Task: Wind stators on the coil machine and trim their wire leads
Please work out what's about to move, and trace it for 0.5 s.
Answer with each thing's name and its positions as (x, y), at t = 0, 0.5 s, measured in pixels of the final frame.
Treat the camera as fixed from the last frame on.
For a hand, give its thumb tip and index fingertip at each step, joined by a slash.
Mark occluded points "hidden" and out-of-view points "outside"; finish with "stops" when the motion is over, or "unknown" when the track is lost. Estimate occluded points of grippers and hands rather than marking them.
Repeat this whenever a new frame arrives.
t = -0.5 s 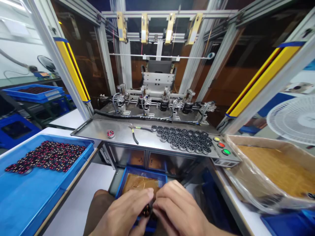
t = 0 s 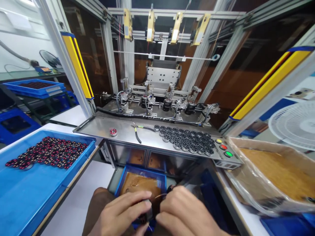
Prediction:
copper-wound stator: (146, 216) (112, 196)
left hand: (145, 217)/(155, 206) (114, 204)/(112, 187)
right hand: (161, 225)/(156, 220) (137, 149)/(140, 140)

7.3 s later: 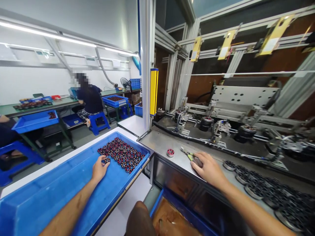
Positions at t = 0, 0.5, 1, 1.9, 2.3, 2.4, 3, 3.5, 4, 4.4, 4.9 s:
red-wound stator: (170, 153) (170, 153) (169, 153) outside outside outside outside outside outside outside outside
green and black wire cutters: (192, 158) (196, 158) (197, 160) (215, 171) stops
left hand: (109, 159)/(107, 156) (125, 153)/(120, 147) (175, 152)/(175, 148) outside outside outside outside outside outside outside outside
right hand: (192, 162)/(192, 156) (193, 161)/(195, 158) (193, 163)/(195, 159) outside outside outside outside unknown

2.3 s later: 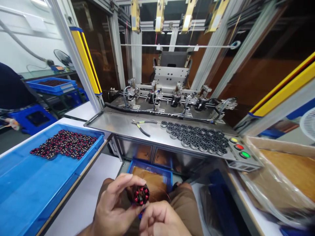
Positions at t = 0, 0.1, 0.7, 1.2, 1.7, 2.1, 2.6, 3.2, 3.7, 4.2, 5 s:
red-wound stator: (141, 195) (143, 194) (146, 200) (147, 202) (148, 201) (146, 202) (144, 207) (140, 201) (142, 209) (142, 209) (153, 217)
left hand: (140, 201)/(129, 177) (143, 201)/(132, 176) (150, 219)/(144, 179) (149, 213)/(138, 182) (150, 214)/(149, 190) (152, 208)/(149, 190) (146, 211)/(147, 198) (144, 209)/(142, 190) (146, 216)/(146, 197) (148, 223)/(147, 198) unknown
right hand: (149, 235)/(141, 230) outside (155, 203)/(160, 212) (157, 233)/(160, 216) (164, 200)/(165, 209) (161, 205)/(162, 210) (162, 198)/(159, 198) (155, 218)/(154, 210) (156, 208)/(155, 215) (161, 213)/(156, 214) outside/(155, 229)

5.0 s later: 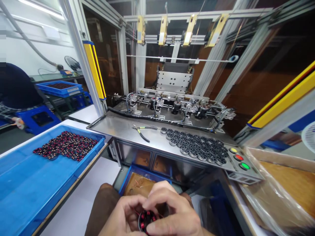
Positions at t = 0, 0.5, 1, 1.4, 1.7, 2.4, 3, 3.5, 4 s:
red-wound stator: (147, 221) (147, 214) (148, 209) (149, 204) (150, 202) (153, 211) (152, 213) (151, 213) (156, 215)

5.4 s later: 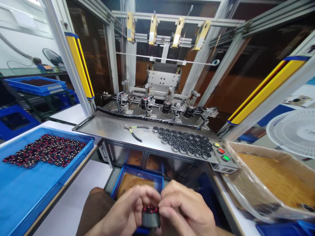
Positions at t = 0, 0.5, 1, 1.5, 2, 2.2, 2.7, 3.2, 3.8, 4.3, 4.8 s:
red-wound stator: (151, 217) (148, 210) (155, 196) (153, 197) (145, 189) (145, 195) (151, 203) (147, 200) (150, 211) (142, 215) (103, 206)
left hand: (140, 191)/(154, 203) (133, 207)/(132, 192) (153, 212)/(152, 192) (149, 209)/(147, 193) (142, 203)/(142, 186) (142, 209)/(143, 194) (153, 223)/(153, 193) (148, 213)/(149, 190) (146, 216)/(159, 204) (143, 223)/(150, 210) (106, 216)/(107, 197)
right hand: (164, 207)/(161, 217) (164, 203)/(162, 212) (169, 195)/(167, 205) (167, 192)/(166, 204) (154, 202)/(148, 213) (163, 193)/(141, 208) (152, 214)/(155, 196) (158, 210)/(163, 214) (162, 229)/(165, 225) (164, 232)/(160, 219) (136, 172)/(137, 172)

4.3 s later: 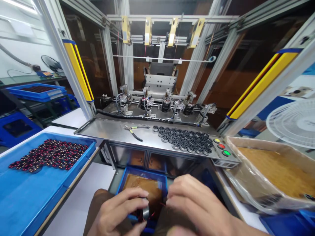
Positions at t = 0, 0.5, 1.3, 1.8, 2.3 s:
red-wound stator: (144, 210) (107, 204) (103, 187) (118, 185) (129, 187)
green and black wire cutters: (134, 130) (134, 130) (137, 130) (155, 172) (144, 211)
left hand: (146, 218)/(151, 205) (110, 212)/(111, 195) (99, 187)/(102, 180) (119, 192)/(118, 176) (130, 194)/(129, 178)
right hand: (166, 223)/(162, 212) (137, 170)/(138, 170) (135, 133)/(135, 131) (155, 191)/(149, 168) outside/(137, 201)

